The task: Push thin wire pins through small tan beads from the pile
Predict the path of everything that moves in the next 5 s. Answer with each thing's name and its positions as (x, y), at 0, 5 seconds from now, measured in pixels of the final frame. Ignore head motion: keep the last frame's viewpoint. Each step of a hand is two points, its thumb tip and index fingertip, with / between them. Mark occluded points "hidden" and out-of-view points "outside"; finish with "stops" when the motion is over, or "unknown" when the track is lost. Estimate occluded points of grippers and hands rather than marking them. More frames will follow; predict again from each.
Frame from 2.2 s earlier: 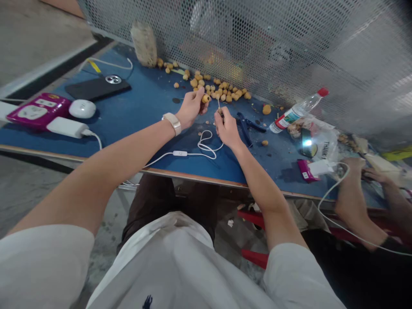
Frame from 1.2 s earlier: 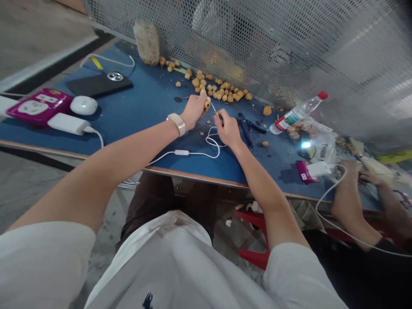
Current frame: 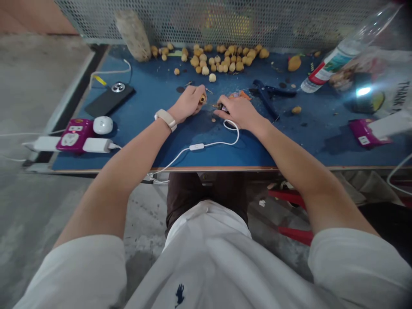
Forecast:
thin metal pin tool with dark handle: (220, 106) (209, 105)
left hand: (204, 83)/(203, 99) (216, 73)/(208, 92)

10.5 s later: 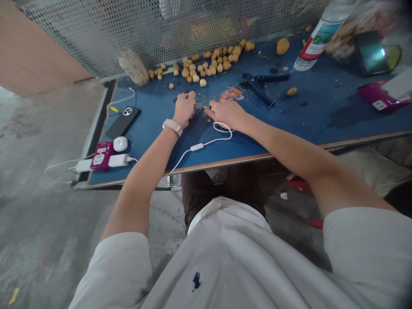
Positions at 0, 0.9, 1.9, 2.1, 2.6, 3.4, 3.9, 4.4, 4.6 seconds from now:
left hand: (197, 90)/(192, 99) (201, 75)/(194, 95) (197, 81)/(190, 96) (194, 85)/(189, 97) (198, 82)/(193, 96) (195, 83)/(193, 97) (194, 83)/(193, 98) stops

